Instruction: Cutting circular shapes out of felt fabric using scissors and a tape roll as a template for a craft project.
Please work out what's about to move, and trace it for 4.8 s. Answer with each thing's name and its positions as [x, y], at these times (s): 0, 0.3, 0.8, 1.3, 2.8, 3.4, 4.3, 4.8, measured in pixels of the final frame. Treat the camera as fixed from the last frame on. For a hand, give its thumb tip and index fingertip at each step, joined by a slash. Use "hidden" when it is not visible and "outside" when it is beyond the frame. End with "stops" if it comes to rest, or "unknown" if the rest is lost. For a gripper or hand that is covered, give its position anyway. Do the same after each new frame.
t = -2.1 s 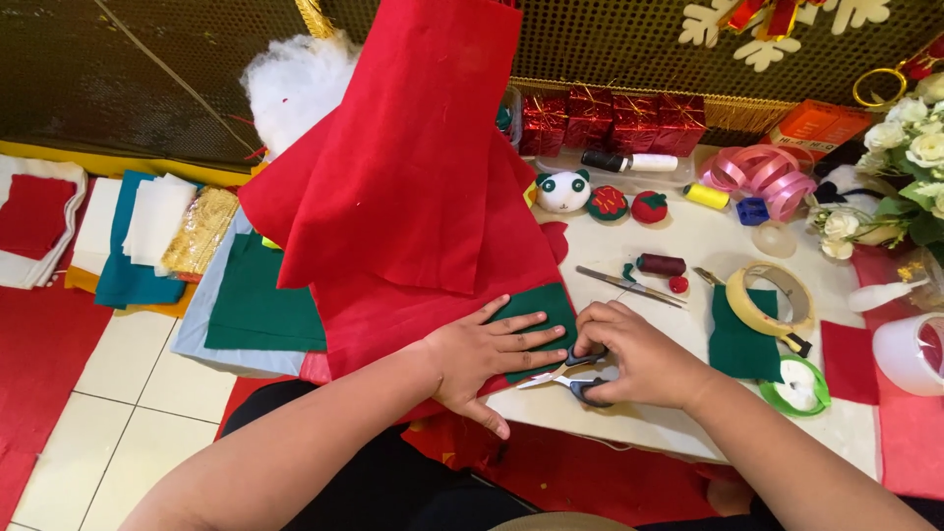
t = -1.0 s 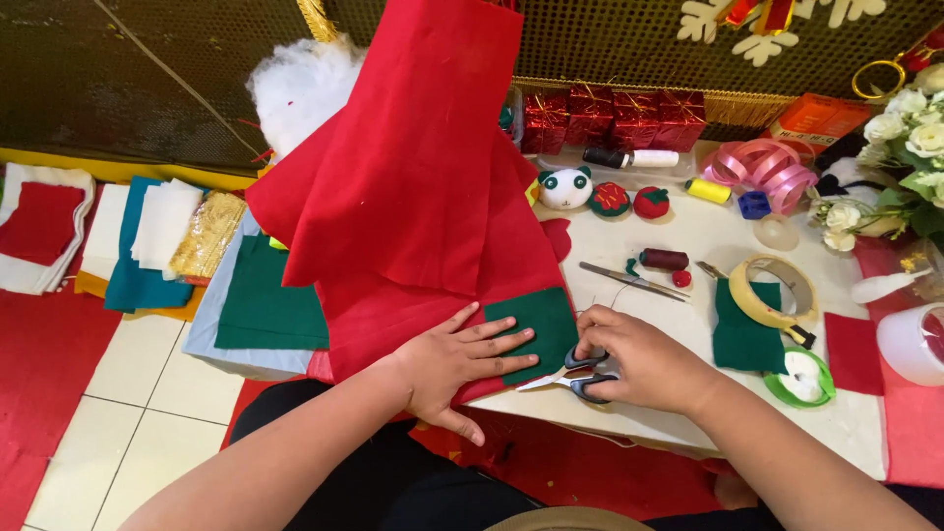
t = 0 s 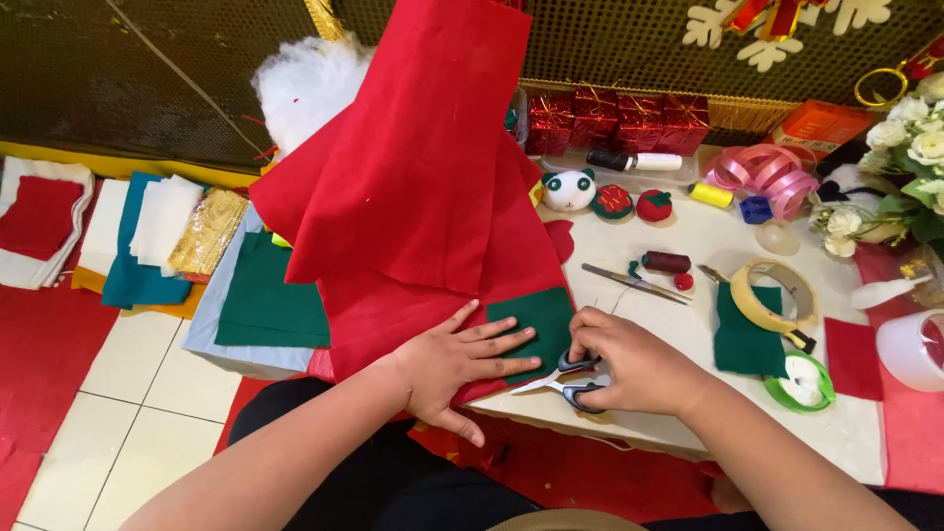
large red felt sheet: [416, 204] [415, 206] [416, 209] [415, 208] [429, 239] [446, 226] [449, 245] [503, 282]
black-handled scissors: [562, 383] [550, 387] [547, 393] [538, 389] [652, 332] [661, 279] [649, 395] [757, 424]
dark green felt square: [533, 332] [530, 331] [530, 334] [529, 333] [561, 320] [607, 293] [606, 278] [650, 261]
left hand: [482, 448]/[537, 362] [478, 453]/[533, 367] [465, 462]/[520, 372] [463, 463]/[520, 373] [375, 392]/[379, 382] [480, 397]/[468, 365] [541, 439]/[524, 388] [607, 445]/[596, 397]
right hand: [576, 401]/[573, 368] [566, 407]/[560, 369] [566, 413]/[557, 376] [553, 409]/[547, 376] [636, 353]/[657, 306] [655, 300]/[686, 268] [616, 380]/[635, 390] [765, 392]/[746, 397]

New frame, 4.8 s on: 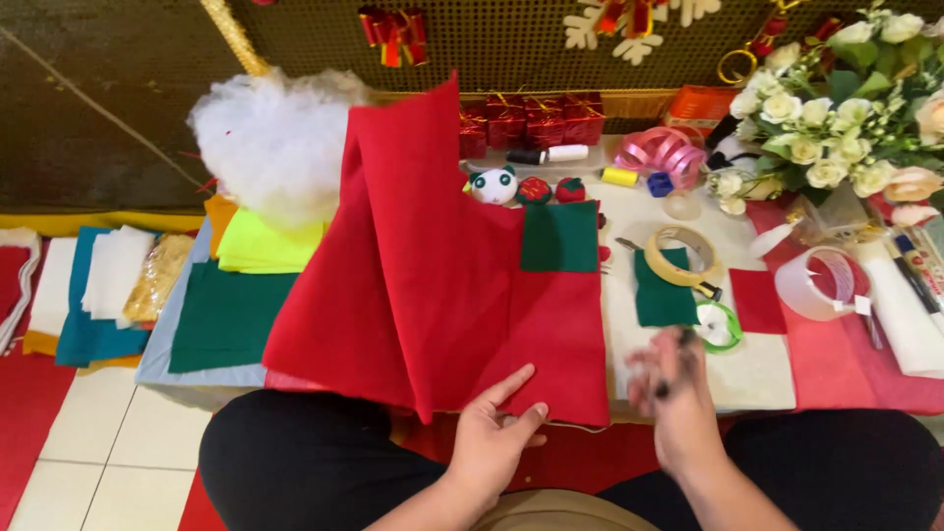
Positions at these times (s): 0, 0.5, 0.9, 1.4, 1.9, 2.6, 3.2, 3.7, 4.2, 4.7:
large red felt sheet: [435, 273] [472, 294] [479, 307] stops
black-handled scissors: [671, 366] [646, 473] [648, 441] [661, 430] [658, 451] [656, 427] [654, 397] [657, 394] [663, 380] [656, 366]
dark green felt square: [561, 236] [595, 239] [605, 241] [607, 242] [611, 241] [617, 252] stops
left hand: [544, 405]/[533, 367] [564, 375]/[540, 343] [573, 383]/[550, 353] [580, 396]/[555, 361] [579, 391]/[556, 356] [583, 400]/[561, 364] stops
right hand: [671, 335]/[661, 345] [676, 474]/[604, 514] [685, 441]/[606, 456] [697, 437]/[622, 470] [684, 436]/[640, 502] [680, 407]/[620, 461] [673, 376]/[621, 433] [667, 379]/[626, 435] [668, 358]/[599, 386] [654, 341]/[600, 351]

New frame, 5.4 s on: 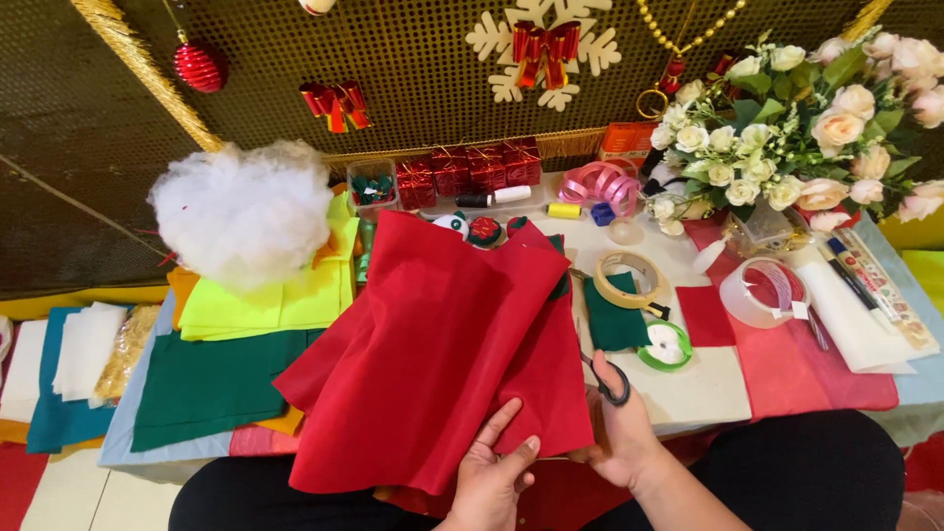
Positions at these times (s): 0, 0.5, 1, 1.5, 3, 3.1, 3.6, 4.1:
large red felt sheet: [432, 354] [434, 354] [435, 353] [434, 355] [222, 314] [211, 307] [303, 334] [313, 326]
black-handled scissors: [600, 372] [595, 355] [592, 340] [635, 345] [621, 262] [640, 271] [424, 359] [536, 317]
dark green felt square: [559, 285] [560, 286] [561, 283] [560, 284] [563, 275] [575, 299] [494, 440] [548, 409]
left hand: [537, 439]/[516, 400] [539, 440]/[518, 401] [539, 438]/[518, 401] [548, 451]/[526, 406] outside outside [342, 323]/[248, 272] [235, 324]/[164, 323]
right hand: [591, 354]/[545, 385] [589, 338]/[536, 364] [588, 326]/[534, 343] [646, 328]/[609, 380] [592, 275]/[630, 252] [607, 290]/[648, 262] [410, 387]/[447, 341] [519, 354]/[523, 348]

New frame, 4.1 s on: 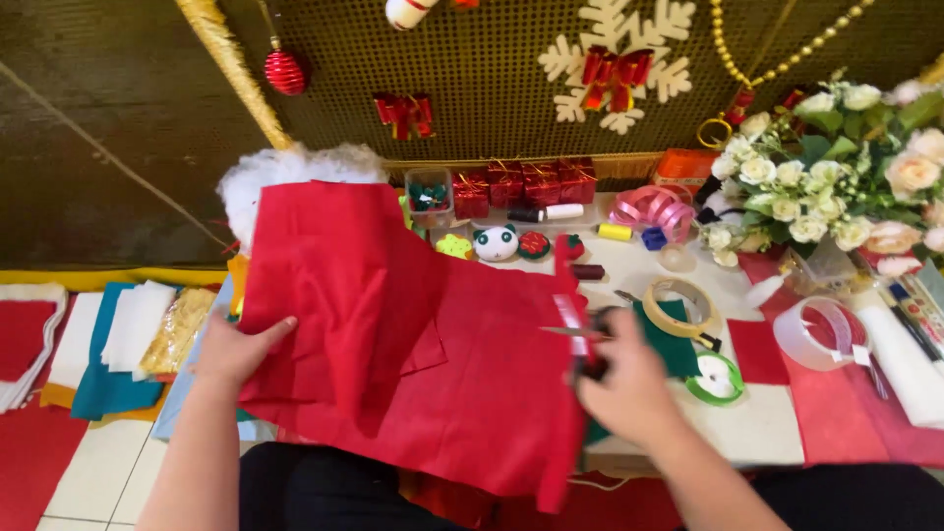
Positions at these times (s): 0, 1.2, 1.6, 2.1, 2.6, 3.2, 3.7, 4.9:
large red felt sheet: [369, 324] [331, 291] [267, 285] [264, 270] [264, 270] [264, 270] [264, 270] [183, 162]
red felt strip: [565, 376] [733, 361] [714, 360] [713, 360] [699, 356] [666, 399] [684, 393] [677, 434]
black-handled scissors: [587, 336] [820, 383] [787, 381] [788, 394] [823, 393] [783, 415] [799, 410] [780, 411]
small red felt square: hidden [350, 148] [281, 215] [253, 120] [403, 361] [419, 365] stops
small dark green felt scrap: hidden hidden [348, 345] [348, 345] [348, 345] [325, 344] [376, 340] [393, 358]
left hand: [294, 316]/[227, 308] [251, 284]/[253, 217] [299, 244]/[245, 203] [263, 113]/[206, 66] [387, 382]/[374, 326] [316, 340]/[313, 346] [381, 387]/[400, 355] [72, 139]/[81, 132]
right hand: [568, 372]/[571, 366] [774, 397]/[831, 383] [746, 401]/[792, 372] [746, 397]/[793, 381] [749, 394]/[801, 371] [714, 430]/[757, 396] [732, 418]/[772, 394] [722, 423]/[767, 391]

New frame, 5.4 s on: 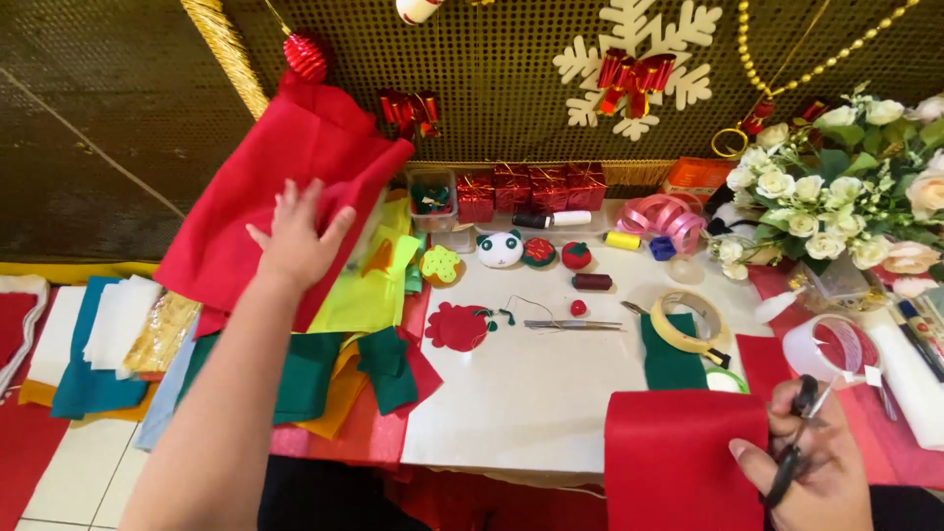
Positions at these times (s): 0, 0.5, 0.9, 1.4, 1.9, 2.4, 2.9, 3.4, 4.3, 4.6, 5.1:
red felt strip: [684, 457] [450, 387] [245, 345] [154, 430] [488, 371] [553, 400] [572, 424] [561, 418] [580, 397] [578, 401] [536, 387]
black-handled scissors: [798, 431] [655, 426] [708, 385] [436, 308] [621, 454] [686, 368] [627, 475] [650, 422] [662, 386] [645, 388] [668, 393]
dark green felt square: hidden [587, 429] [611, 398] [372, 338] [338, 355] [338, 355] [338, 355] [338, 355] [338, 355] [338, 350] [585, 384]
left hand: [351, 209]/[322, 182] [423, 378]/[376, 289] [251, 354]/[218, 304] [119, 508]/[15, 388] [496, 422]/[469, 327] [539, 438]/[532, 350] [606, 503]/[591, 412] [525, 407]/[529, 395] [498, 381]/[468, 339] [341, 376]/[342, 381] [597, 437]/[590, 426]
right hand: [731, 442]/[773, 410] [594, 436]/[644, 403] [655, 386]/[698, 358] [404, 315]/[431, 291] [566, 477]/[581, 407] [676, 392]/[701, 358] [587, 497]/[590, 461] [602, 427]/[609, 388] [621, 395]/[663, 376] [612, 407]/[646, 378] [624, 399]/[665, 387]

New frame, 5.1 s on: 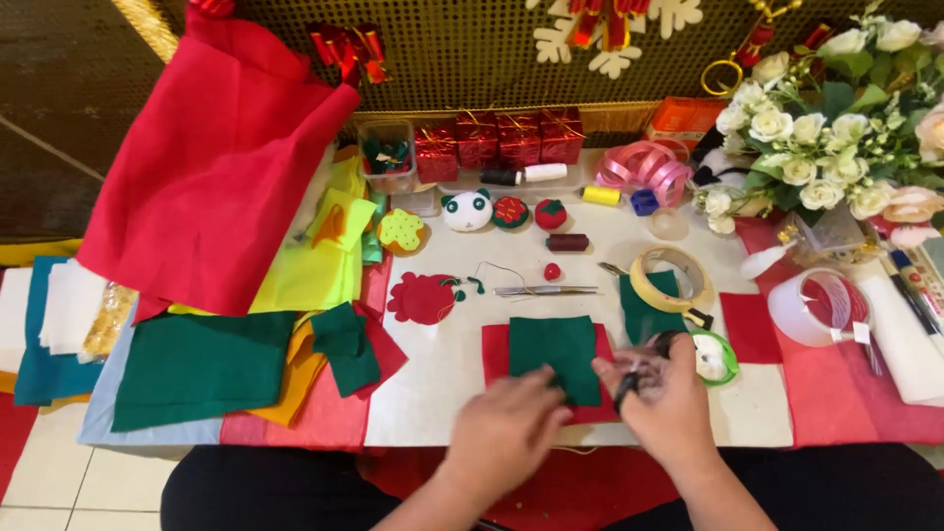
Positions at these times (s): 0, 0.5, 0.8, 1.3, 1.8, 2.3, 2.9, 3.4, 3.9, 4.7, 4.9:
red felt strip: [501, 361] [512, 379] [512, 377] [514, 370] [544, 383] [552, 396] [496, 365] [539, 432] [544, 425] [544, 444] [512, 395]
black-handled scissors: [640, 366] [634, 361] [646, 352] [625, 358] [721, 329] [640, 395] [599, 367] [593, 393] stops
dark green felt square: [555, 355] [566, 368] [568, 367] [566, 370] [652, 283] [662, 293] stops
left hand: [566, 412]/[559, 400] [532, 403]/[507, 333] [534, 406]/[506, 333] [542, 415]/[546, 364] [509, 395]/[497, 332] [519, 424]/[502, 402] [453, 377]/[451, 313] [488, 366]/[536, 341] [517, 393]/[509, 323] [529, 424]/[533, 420] [499, 401]/[497, 373]
right hand: [596, 369]/[639, 354] [594, 383]/[629, 353] [603, 378]/[633, 340] [590, 388]/[629, 349] [676, 328]/[747, 315] [583, 399]/[621, 374] [589, 354]/[597, 342] [581, 423]/[555, 446] [573, 403]/[571, 327] [565, 466]/[582, 355] [621, 421]/[670, 370]

